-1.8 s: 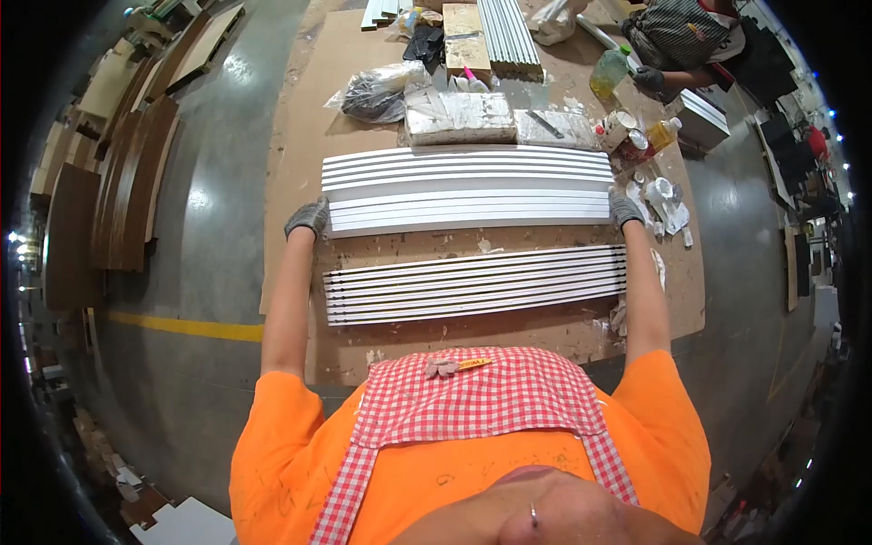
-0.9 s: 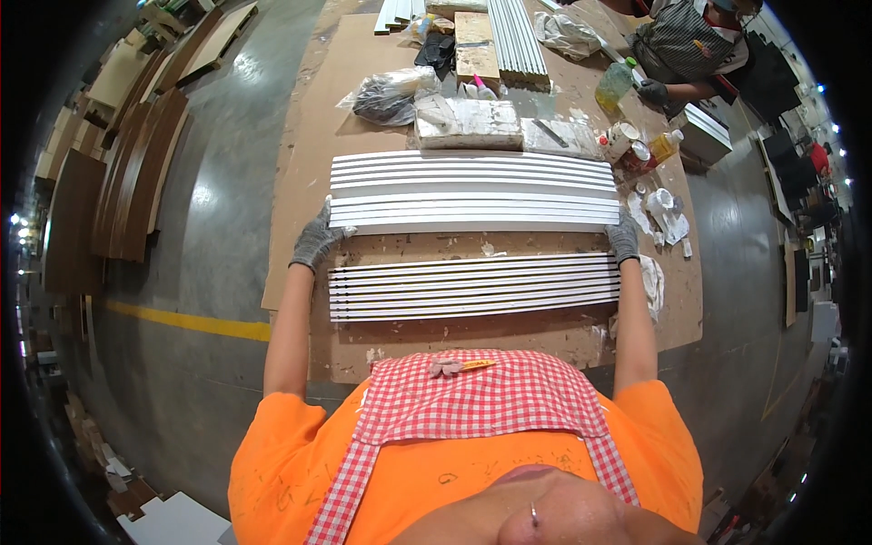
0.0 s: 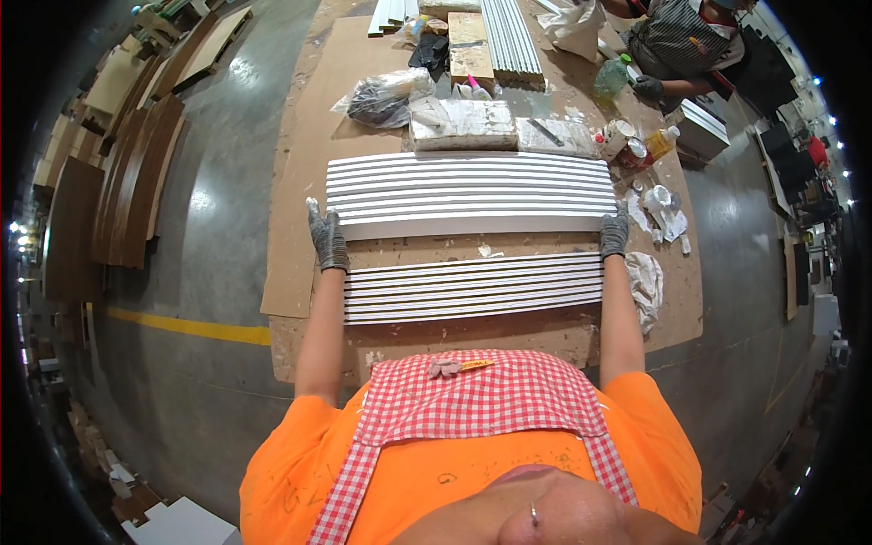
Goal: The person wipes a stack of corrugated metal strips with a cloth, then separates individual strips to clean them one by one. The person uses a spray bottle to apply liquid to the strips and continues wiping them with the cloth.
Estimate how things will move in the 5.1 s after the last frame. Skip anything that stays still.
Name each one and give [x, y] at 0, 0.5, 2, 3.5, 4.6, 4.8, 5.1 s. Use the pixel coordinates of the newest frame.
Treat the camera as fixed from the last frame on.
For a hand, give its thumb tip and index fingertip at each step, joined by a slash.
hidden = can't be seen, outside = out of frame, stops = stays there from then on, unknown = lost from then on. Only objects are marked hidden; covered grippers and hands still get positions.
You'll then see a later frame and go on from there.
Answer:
bundle of white strips: [473, 277] [473, 277] [473, 277] [478, 260] [472, 262] [473, 256] [472, 255]
left hand: [333, 208]/[310, 200] [332, 208]/[318, 196] [324, 196]/[299, 186] [346, 285]/[339, 249] [336, 290]/[321, 250] [321, 266]/[315, 254] [317, 241]/[311, 263]
right hand: [607, 216]/[620, 200] [609, 214]/[616, 196] [607, 209]/[622, 192] [612, 265]/[617, 234] [599, 273]/[606, 235] [603, 252]/[614, 225] [605, 230]/[612, 230]

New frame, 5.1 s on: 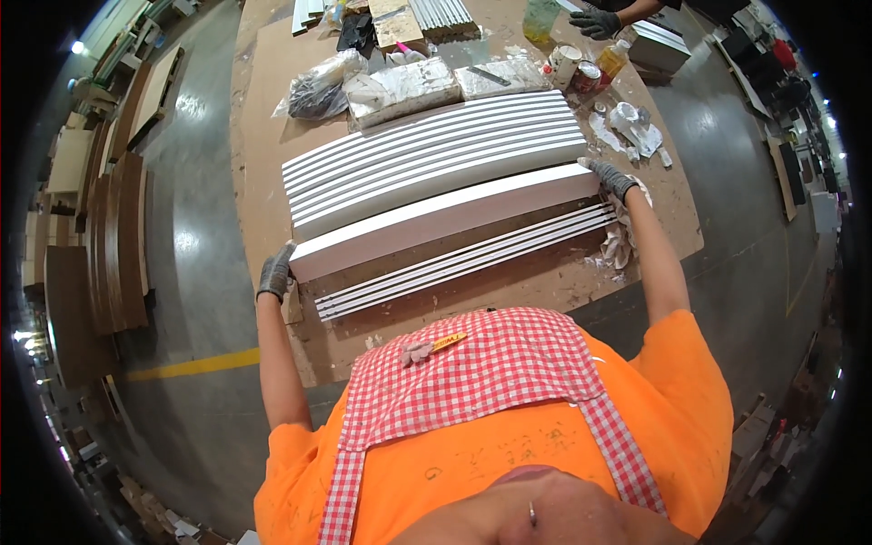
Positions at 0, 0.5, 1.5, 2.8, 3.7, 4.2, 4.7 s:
bundle of white strips: [448, 215] [449, 203] [439, 208] [451, 195] [437, 195] stops
bundle of white strips: [466, 260] [466, 260] [466, 260] [466, 260] [455, 255] [451, 230] [446, 226]
left hand: [293, 240]/[294, 264] [288, 230]/[298, 251] [283, 203]/[285, 198] [296, 216]/[290, 210] [323, 306]/[306, 286] [300, 257]/[310, 274] [287, 259]/[284, 247]
right hand: [580, 160]/[589, 159] [589, 154]/[589, 161] [593, 139]/[598, 129] [574, 132]/[579, 139] [606, 218]/[598, 192] [604, 174]/[614, 184] [603, 175]/[612, 173]

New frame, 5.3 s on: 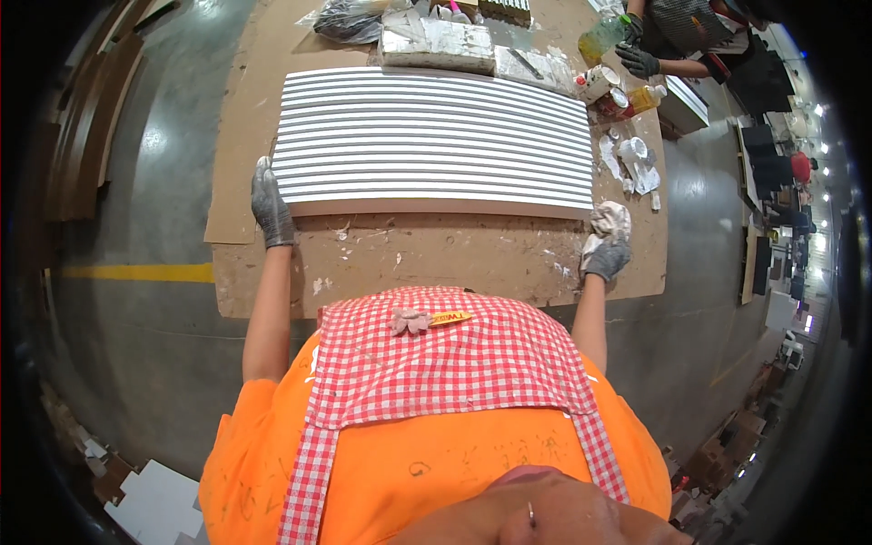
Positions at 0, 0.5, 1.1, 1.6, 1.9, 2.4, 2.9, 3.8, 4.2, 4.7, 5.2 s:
white cloth rag: [606, 232] [426, 153] [558, 154] [594, 148] [516, 149] [300, 133] [379, 109] [557, 120] [453, 92] [282, 94] [312, 169]
left hand: [268, 173]/[262, 162] [283, 183]/[265, 174] [281, 188]/[264, 179] [297, 203]/[252, 184] [314, 210]/[266, 185] stops
right hand: [609, 235]/[618, 235] [411, 168]/[428, 140] [541, 162]/[549, 147] [597, 150]/[600, 131] [515, 150]/[532, 129] [284, 155]/[279, 134] [368, 115]/[363, 94] [553, 96]/[561, 92] [448, 91]/[462, 74] [282, 101]/[276, 88] [319, 175]/[301, 161]

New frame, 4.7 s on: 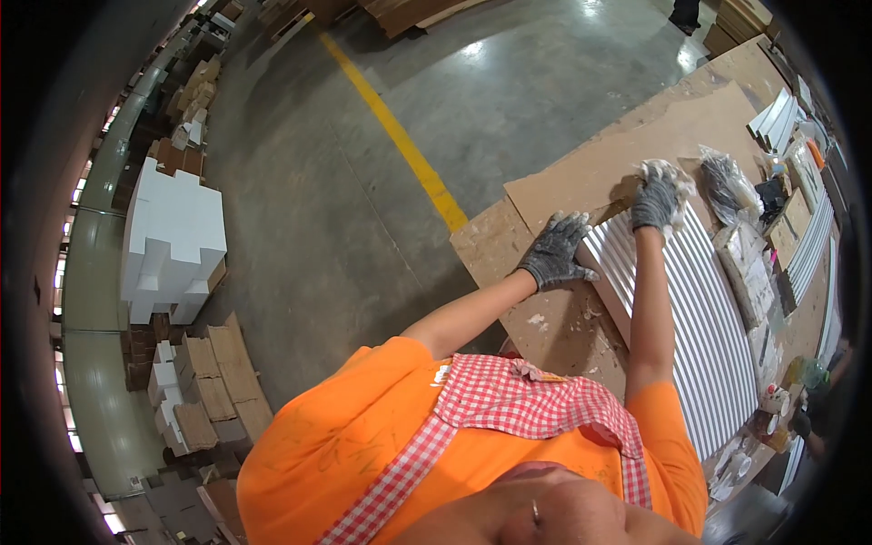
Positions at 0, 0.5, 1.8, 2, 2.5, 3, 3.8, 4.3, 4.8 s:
white cloth rag: [664, 188] [640, 265] [666, 496] stops
small white putty pad: hidden hidden [715, 497] [712, 508] [709, 501] [722, 414] [688, 348] stops
left hand: [594, 277]/[586, 220] [590, 270]/[589, 220] [621, 231]/[630, 215] [634, 222]/[641, 206] [638, 237]/[647, 224] [693, 372]/[715, 361] [675, 356]/[697, 342] stops
right hand: [647, 181]/[651, 167] [631, 269]/[634, 247] [712, 494]/[716, 495] [715, 499]/[715, 500] [711, 482]/[709, 486] [721, 429]/[720, 411] [736, 460]/[744, 468] [740, 470]/[740, 469] [736, 477]/[741, 477]

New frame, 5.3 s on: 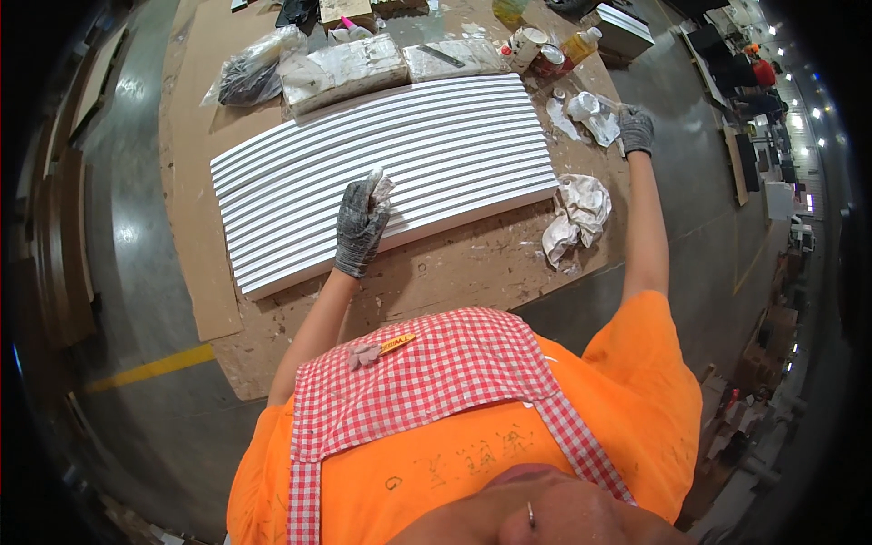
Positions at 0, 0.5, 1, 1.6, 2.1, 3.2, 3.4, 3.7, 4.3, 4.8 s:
small white putty pad: [380, 185] [375, 185] [386, 224] [409, 230] [400, 217] [397, 244] [393, 235] [394, 228] [370, 230] [358, 227]
thin metal scraper: [612, 104] [612, 122] [467, 212] [441, 238] [432, 249] [436, 243] [419, 244] [419, 236] [398, 230] [543, 135]
left hand: [385, 207]/[378, 173] [378, 199]/[374, 174] [391, 239]/[390, 220] [415, 247]/[416, 243] [395, 234]/[392, 211] [393, 264]/[391, 243] [391, 254]/[388, 234] [390, 251]/[386, 233] [370, 249]/[363, 229] [359, 243]/[351, 225]
right hand: [620, 109]/[623, 109] [612, 132]/[616, 132] [500, 225]/[483, 218] [453, 258]/[451, 235] [433, 275]/[436, 249] [461, 250]/[453, 241] [435, 267]/[435, 251] [431, 265]/[430, 249] [424, 230]/[413, 229] [553, 137]/[536, 141]

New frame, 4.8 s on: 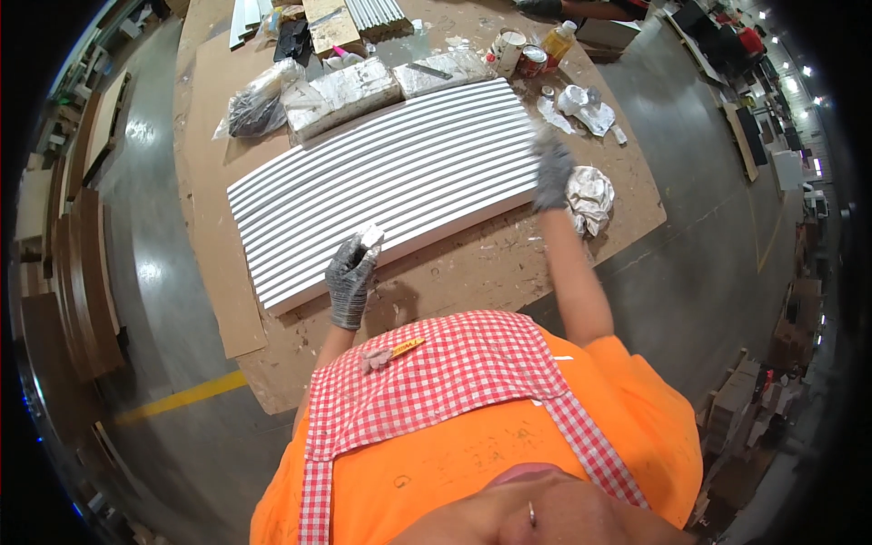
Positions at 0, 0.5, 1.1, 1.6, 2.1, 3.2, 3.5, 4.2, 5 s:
small white putty pad: [371, 237] [371, 241] [407, 228] [443, 248] [475, 225] [477, 174] [537, 111] [526, 85] [484, 89]
thin metal scraper: [540, 134] [584, 102] hidden hidden hidden hidden hidden hidden hidden
left hand: [373, 252]/[365, 235] [375, 253]/[369, 233] [403, 242]/[405, 227] [432, 265]/[434, 243] [257, 288]/[243, 273] [306, 236]/[290, 221] [304, 236]/[291, 221] [291, 239]/[281, 224] [199, 276]/[214, 292]
right hand: [549, 134]/[534, 140] [584, 101]/[590, 97] [451, 238]/[444, 213] [468, 264]/[455, 245] [489, 222]/[478, 226] [491, 175]/[479, 175] [543, 114]/[536, 108] [521, 80]/[529, 77] [479, 87]/[488, 88]

